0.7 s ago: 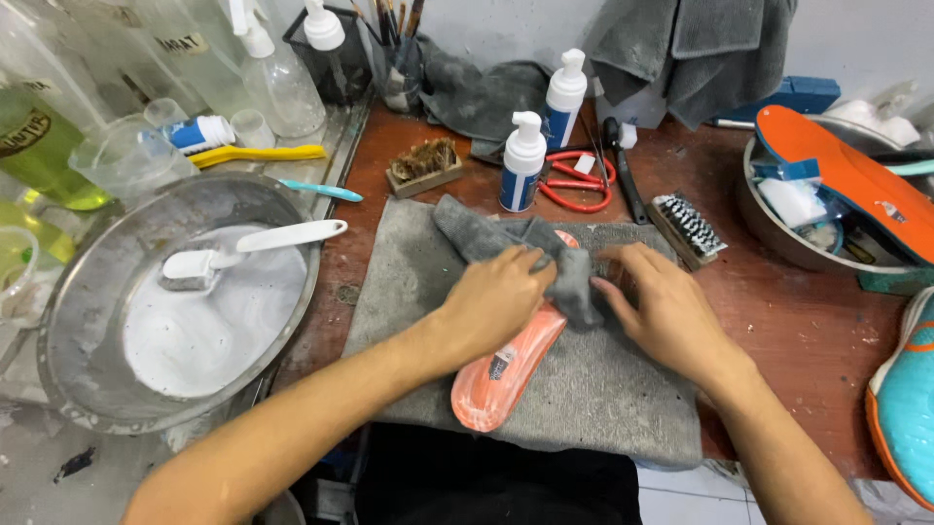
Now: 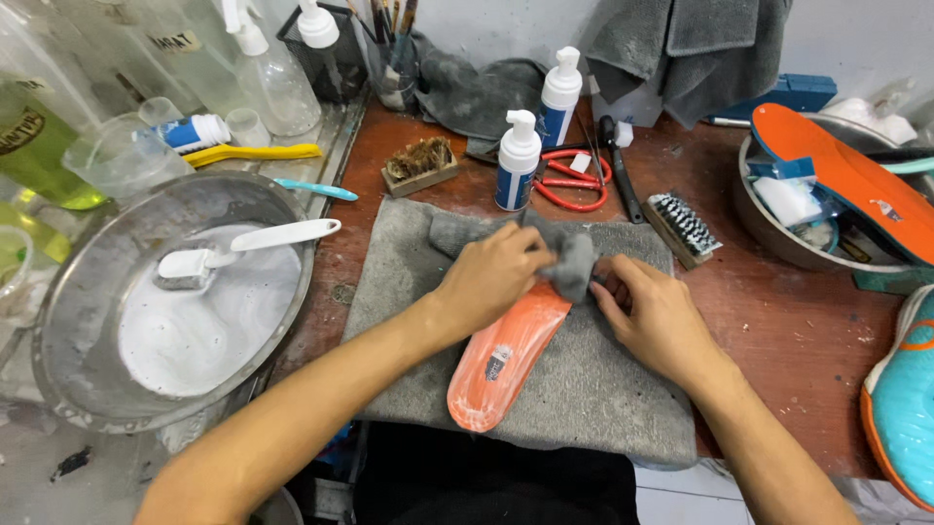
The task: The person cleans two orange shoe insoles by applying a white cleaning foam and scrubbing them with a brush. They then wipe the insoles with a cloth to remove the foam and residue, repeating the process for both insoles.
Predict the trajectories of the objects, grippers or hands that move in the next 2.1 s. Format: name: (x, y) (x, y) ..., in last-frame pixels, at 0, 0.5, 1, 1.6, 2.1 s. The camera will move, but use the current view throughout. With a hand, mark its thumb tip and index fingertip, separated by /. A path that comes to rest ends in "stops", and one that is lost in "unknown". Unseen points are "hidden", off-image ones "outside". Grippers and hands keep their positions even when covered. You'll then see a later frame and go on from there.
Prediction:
dark grey wiping cloth: (533, 245) (554, 235) (563, 249) (531, 287) (511, 301)
left hand: (537, 278)/(546, 274) (556, 248)/(563, 229) (551, 278)/(561, 258) (526, 344)/(534, 323) (524, 351)/(543, 341)
right hand: (595, 298)/(594, 279) (594, 298)/(595, 267) (620, 284)/(603, 256) (599, 269)/(557, 258) (601, 271)/(563, 264)

